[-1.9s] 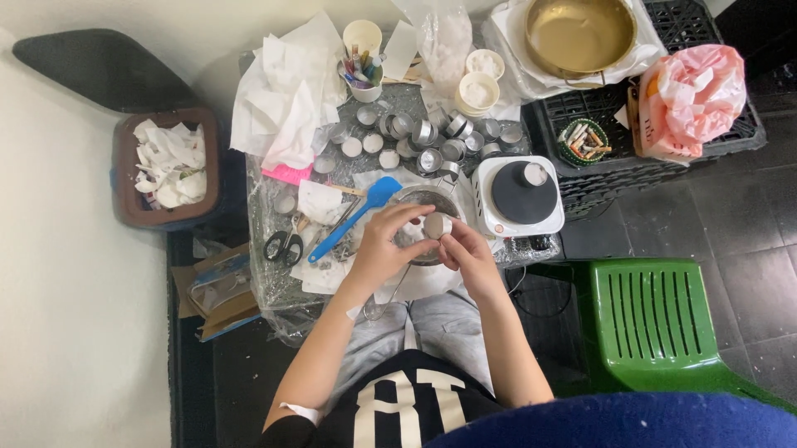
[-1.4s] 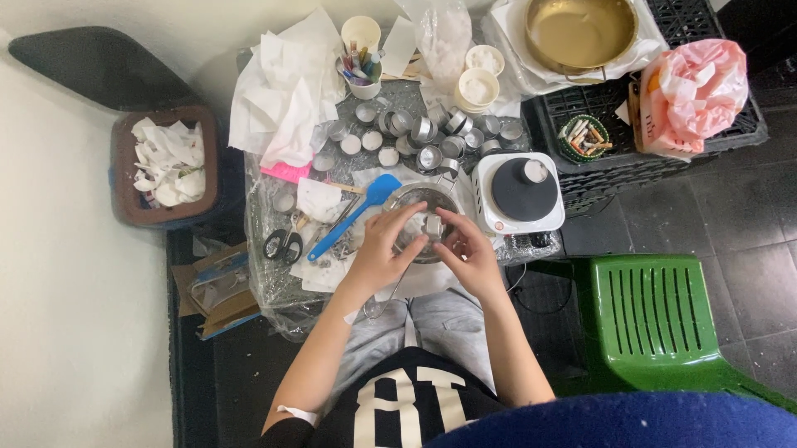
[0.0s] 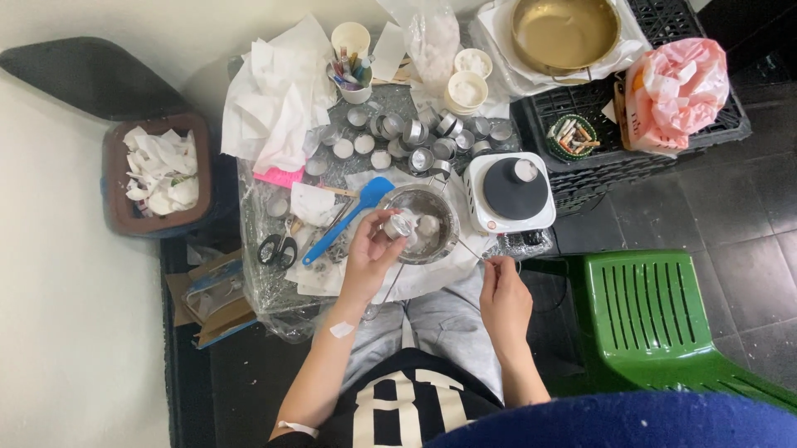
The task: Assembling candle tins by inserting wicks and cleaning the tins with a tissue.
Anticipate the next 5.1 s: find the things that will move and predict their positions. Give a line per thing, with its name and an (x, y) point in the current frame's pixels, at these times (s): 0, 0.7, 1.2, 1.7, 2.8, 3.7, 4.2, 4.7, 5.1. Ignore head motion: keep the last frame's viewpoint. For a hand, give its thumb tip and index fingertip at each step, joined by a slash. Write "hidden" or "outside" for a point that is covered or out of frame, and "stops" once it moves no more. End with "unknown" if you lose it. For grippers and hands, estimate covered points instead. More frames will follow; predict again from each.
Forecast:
small silver candle tin: (398, 225) (405, 233) (408, 239) (407, 239) (405, 238) (404, 236) (407, 232) (409, 236) (410, 239)
thin metal pick tool: (472, 251) (438, 245) (425, 245) (423, 243) (421, 243) (423, 244) (428, 239) stops
left hand: (403, 242)/(392, 213) (407, 245)/(401, 213) (410, 253)/(413, 224) (410, 253)/(410, 223) (412, 256)/(406, 221) (414, 253)/(403, 220) (413, 247)/(405, 213) (415, 252)/(408, 218) (415, 256)/(409, 223)
right hand: (488, 264)/(492, 262) (449, 255)/(450, 247) (439, 254)/(438, 246) (435, 252)/(435, 244) (433, 252)/(432, 244) (431, 250)/(430, 244) (437, 248)/(436, 241) stops

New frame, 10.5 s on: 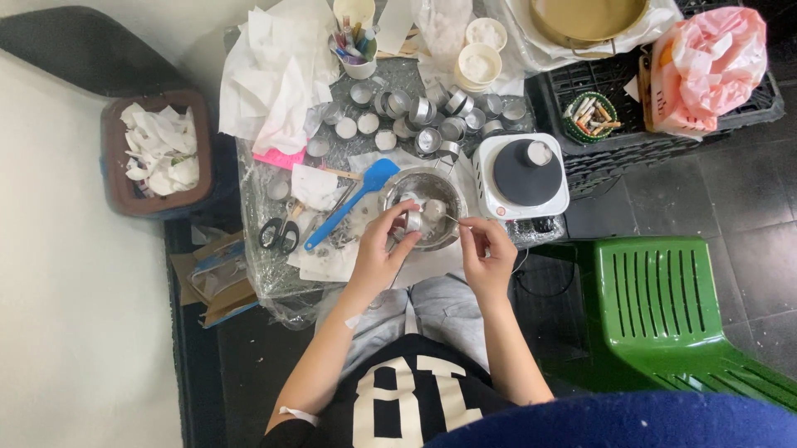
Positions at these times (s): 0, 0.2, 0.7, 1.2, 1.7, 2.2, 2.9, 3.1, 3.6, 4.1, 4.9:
small silver candle tin: (412, 220) (415, 221) (417, 219) (417, 218) (416, 218) (417, 217) (417, 217) (416, 217) (414, 219) (426, 226) (436, 222)
thin metal pick tool: (451, 219) (466, 217) (466, 217) (472, 220) (466, 219) (469, 219) (469, 217) (473, 218) (455, 230) hidden hidden
left hand: (419, 235)/(413, 203) (424, 233)/(418, 205) (426, 233)/(423, 203) (426, 231)/(423, 201) (426, 232)/(422, 201) (425, 231)/(421, 200) (425, 231)/(421, 200) (426, 231)/(421, 201) (411, 227)/(416, 202) (405, 218)/(426, 208) (438, 247)/(429, 208)
right hand: (461, 227)/(464, 222) (476, 228)/(476, 223) (477, 230)/(479, 220) (486, 231)/(488, 221) (478, 230)/(478, 219) (482, 228)/(479, 220) (484, 227)/(482, 221) (489, 230)/(486, 222) (465, 234)/(459, 229) (428, 243)/(431, 211) (447, 231)/(435, 217)

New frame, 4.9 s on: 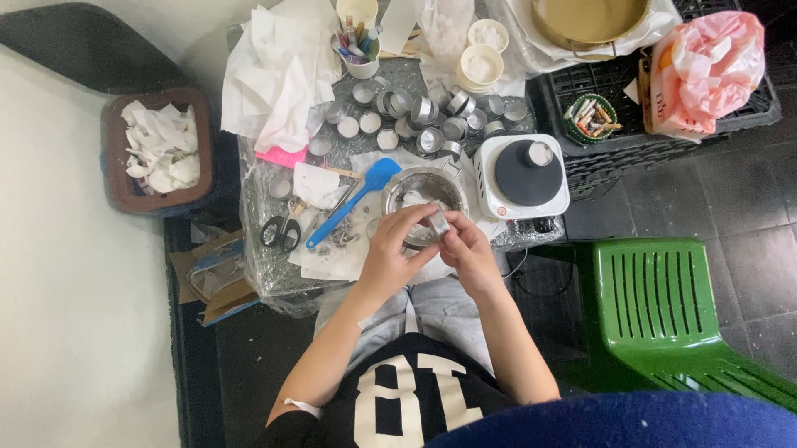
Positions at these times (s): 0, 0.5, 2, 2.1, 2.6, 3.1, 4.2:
small silver candle tin: (438, 223) (412, 226) (400, 232) (398, 230) (400, 231) (410, 236) (401, 229)
left hand: (440, 248)/(432, 208) (410, 243)/(416, 212) (426, 226)/(430, 220) (421, 221)/(424, 218) (428, 225)/(428, 217) (427, 223)/(425, 223) (426, 221)/(426, 216)
right hand: (449, 232)/(437, 218) (457, 231)/(447, 229) (450, 240)/(443, 234) (454, 239)/(447, 233) stops

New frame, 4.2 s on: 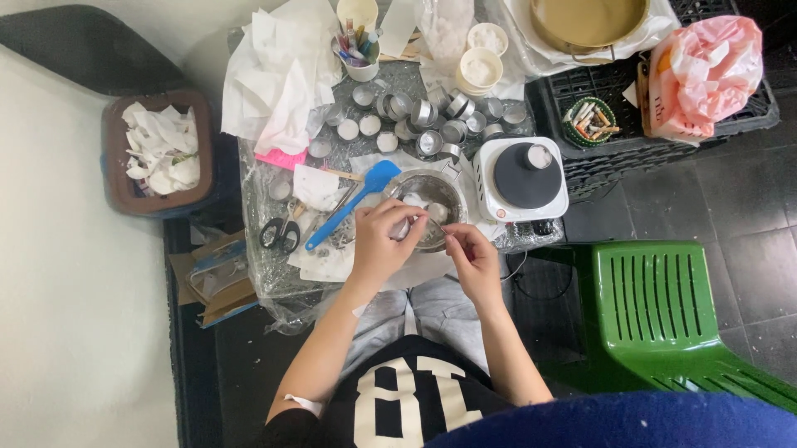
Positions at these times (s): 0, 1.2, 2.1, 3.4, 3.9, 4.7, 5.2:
small silver candle tin: (400, 230) (421, 234) (418, 231) (424, 233) stops
left hand: (425, 222)/(425, 218) (429, 257)/(424, 216) (433, 248)/(412, 216) stops

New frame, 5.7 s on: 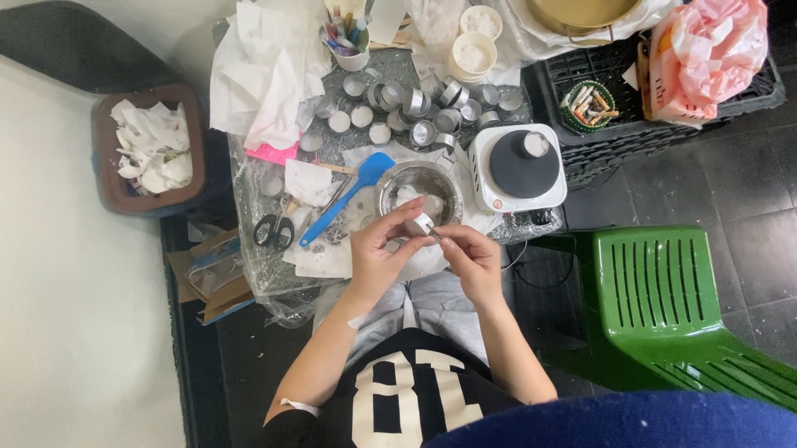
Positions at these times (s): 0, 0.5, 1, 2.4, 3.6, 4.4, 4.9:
left hand: (427, 238)/(418, 210) (430, 241)/(420, 208) (415, 240)/(423, 209) (407, 244)/(427, 212) (392, 235)/(419, 213) (401, 236)/(421, 216) (401, 237)/(424, 220)

